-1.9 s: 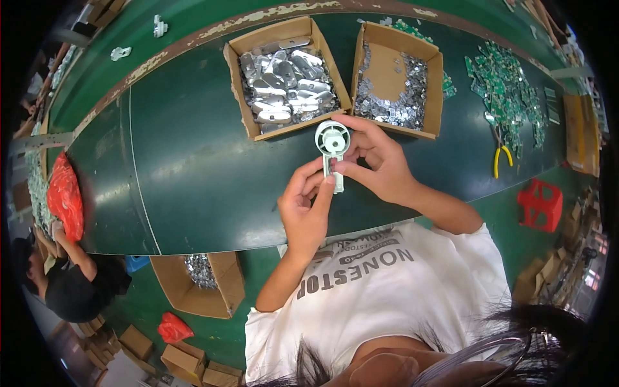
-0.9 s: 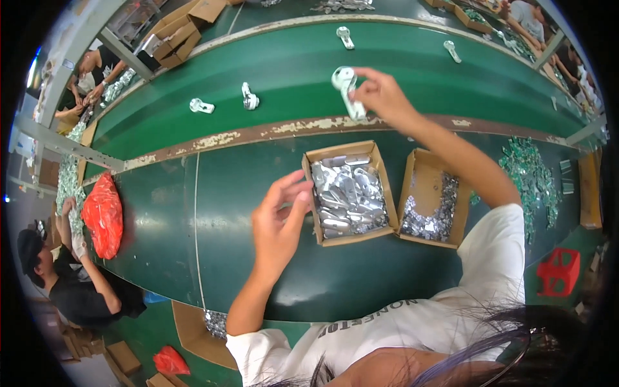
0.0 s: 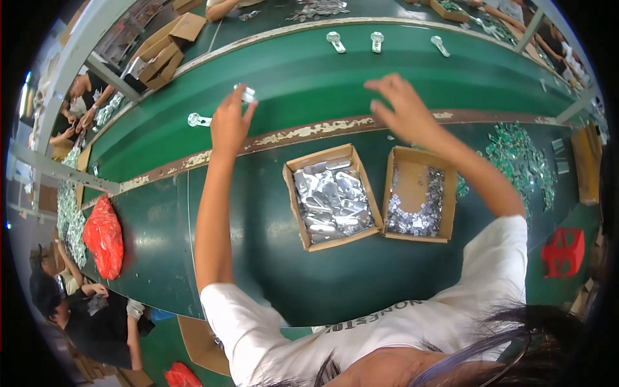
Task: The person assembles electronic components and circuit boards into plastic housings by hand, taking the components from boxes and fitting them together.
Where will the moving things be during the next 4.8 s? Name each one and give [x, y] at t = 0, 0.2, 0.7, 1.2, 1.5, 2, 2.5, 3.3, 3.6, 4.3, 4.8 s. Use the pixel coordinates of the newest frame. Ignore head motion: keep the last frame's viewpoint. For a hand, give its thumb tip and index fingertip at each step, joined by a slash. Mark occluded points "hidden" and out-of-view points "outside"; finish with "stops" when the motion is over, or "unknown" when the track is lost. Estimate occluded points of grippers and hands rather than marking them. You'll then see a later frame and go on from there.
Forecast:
pale green plastic fan housing: [248, 94] [348, 200] [391, 258] [369, 264] stops
oblong silver metal plate: hidden hidden hidden hidden hidden [317, 194] [315, 264] [356, 277] [359, 275] [357, 267] [362, 270]
left hand: [255, 101]/[246, 87] [355, 211]/[337, 158] [345, 264]/[333, 258] [345, 210]/[350, 199] [341, 215]/[342, 207] [322, 192]/[321, 188] [319, 266]/[312, 256] [346, 276]/[347, 259] [354, 268]/[357, 258] [359, 278]/[357, 271] [362, 276]/[359, 270]
right hand: [378, 109]/[371, 84] [377, 242]/[379, 190] [378, 256]/[390, 221] [366, 268]/[366, 240] [402, 210]/[402, 202] [358, 218]/[357, 211] [353, 218]/[354, 212] [375, 277]/[368, 272] [369, 282]/[363, 278] [371, 275]/[368, 269] [373, 270]/[365, 263]

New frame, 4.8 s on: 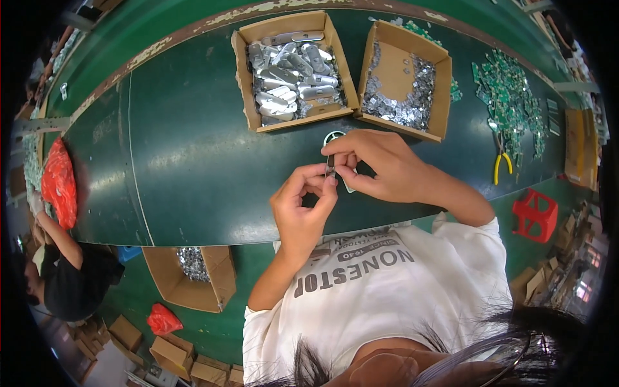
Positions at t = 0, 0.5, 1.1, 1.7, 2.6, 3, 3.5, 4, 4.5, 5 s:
pale green plastic fan housing: [338, 147] [338, 147] [334, 159] [341, 146] [336, 180] [339, 187] stops
oblong silver metal plate: [329, 168] [324, 167] [315, 176] [323, 184] [326, 192] stops
left hand: [330, 179]/[325, 170] [322, 174]/[322, 176] [313, 182]/[315, 177] [314, 189]/[318, 178] [326, 194]/[329, 195] [324, 191]/[323, 191] [328, 197]/[328, 193] [326, 192]/[330, 186] [325, 192]/[329, 185] [320, 196]/[330, 186]
right hand: [344, 169]/[333, 157] [349, 173]/[347, 162] [340, 163]/[335, 134] [333, 160]/[314, 122] [326, 183]/[315, 155] [333, 195]/[319, 161] [331, 190]/[320, 156] [332, 185]/[324, 151] [331, 186]/[324, 154] [333, 192]/[323, 157]

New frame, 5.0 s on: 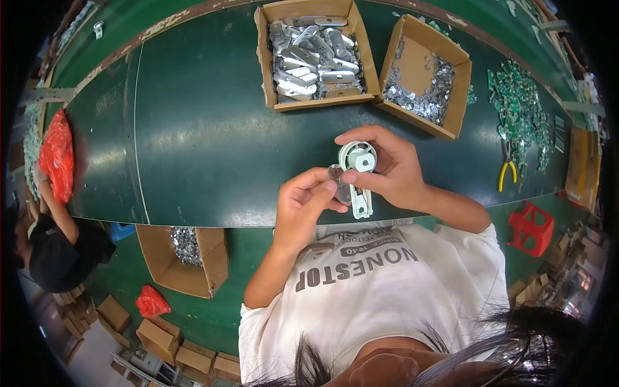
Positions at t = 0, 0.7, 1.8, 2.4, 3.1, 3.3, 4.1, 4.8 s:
pale green plastic fan housing: [360, 173] [365, 178] [364, 180] [374, 162] [373, 163] [375, 157] [341, 171] [341, 167]
oblong silver metal plate: [340, 183] [333, 180] [337, 179] [334, 170] [338, 177] [338, 177] [343, 184] hidden
right hand: [347, 179]/[340, 143] [351, 192]/[334, 185] [362, 186]/[346, 180] [347, 175]/[351, 168] [355, 178]/[346, 171] [370, 164]/[354, 137] [342, 171]/[318, 142] [338, 166]/[324, 141]

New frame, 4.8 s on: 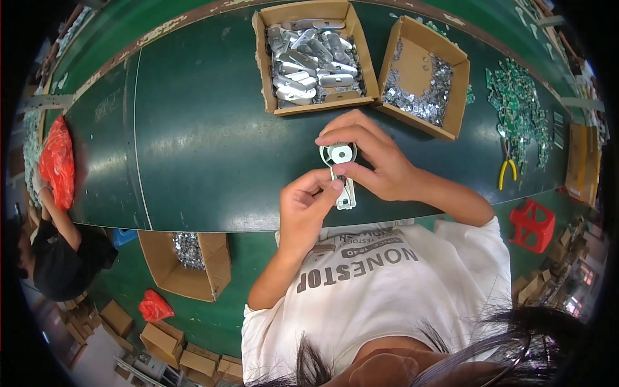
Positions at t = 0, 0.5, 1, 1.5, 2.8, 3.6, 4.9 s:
pale green plastic fan housing: [341, 170] [345, 164] [344, 156] [340, 162] hidden hidden hidden
left hand: [339, 183]/[343, 174] [344, 181]/[350, 174] [344, 181]/[347, 167] [345, 169]/[349, 171] unknown
right hand: [339, 169]/[324, 145] [341, 163]/[331, 143] [336, 145]/[340, 133] [341, 135]/[328, 133] unknown

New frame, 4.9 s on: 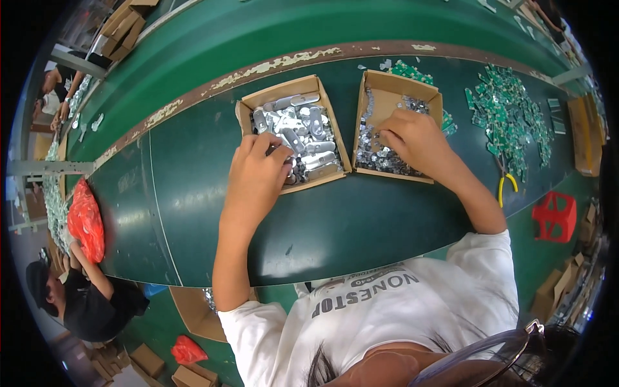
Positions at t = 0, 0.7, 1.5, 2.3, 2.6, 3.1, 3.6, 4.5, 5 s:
oblong silver metal plate: hidden hidden [321, 180] [324, 185] [324, 183] [328, 191] [330, 190] [328, 214] [327, 240]
left hand: [288, 165]/[289, 153] [290, 150]/[292, 139] [316, 185]/[311, 168] [325, 192]/[322, 178] [325, 191]/[322, 177] [325, 193]/[327, 181] [324, 192]/[328, 185] [323, 216]/[321, 224] [166, 184]/[172, 190]
right hand: [387, 136]/[386, 134] [385, 130]/[387, 129] [340, 186]/[333, 177] [342, 184]/[332, 176] [343, 182]/[334, 174] [337, 189]/[329, 182] [337, 189]/[338, 182] [337, 206]/[332, 195] [331, 238]/[324, 227]

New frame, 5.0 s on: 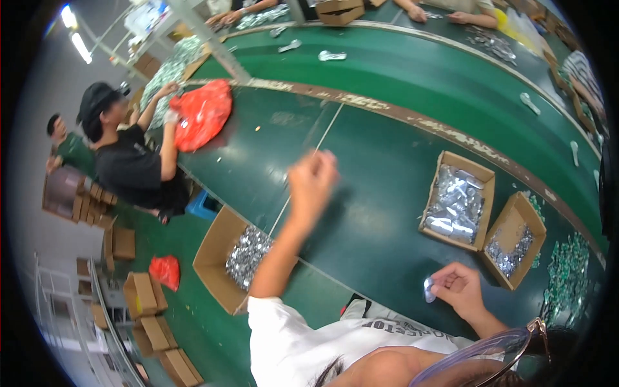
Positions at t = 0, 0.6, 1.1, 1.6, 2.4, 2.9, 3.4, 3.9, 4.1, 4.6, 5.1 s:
pale green plastic fan housing: [332, 56] [341, 59] [437, 250] [452, 268] [453, 258] [452, 258] [451, 260] [452, 259] [452, 260] [459, 264] [463, 272]
left hand: [336, 158]/[334, 165] [331, 68]/[333, 56] [413, 247]/[434, 233] [429, 262]/[452, 245] [440, 260]/[435, 242] [442, 260]/[435, 248] [439, 261]/[432, 248] [440, 261]/[433, 245] [441, 262]/[434, 246] [451, 270]/[443, 252] [455, 279]/[454, 261]
right hand: [432, 289]/[434, 278] [434, 283]/[440, 277] [432, 255]/[436, 241] [444, 277]/[445, 268] [450, 270]/[450, 261] [449, 270]/[448, 264] [450, 270]/[447, 264] [445, 274]/[446, 259] [444, 275]/[447, 261] [460, 258]/[454, 262] [475, 259]/[469, 250]

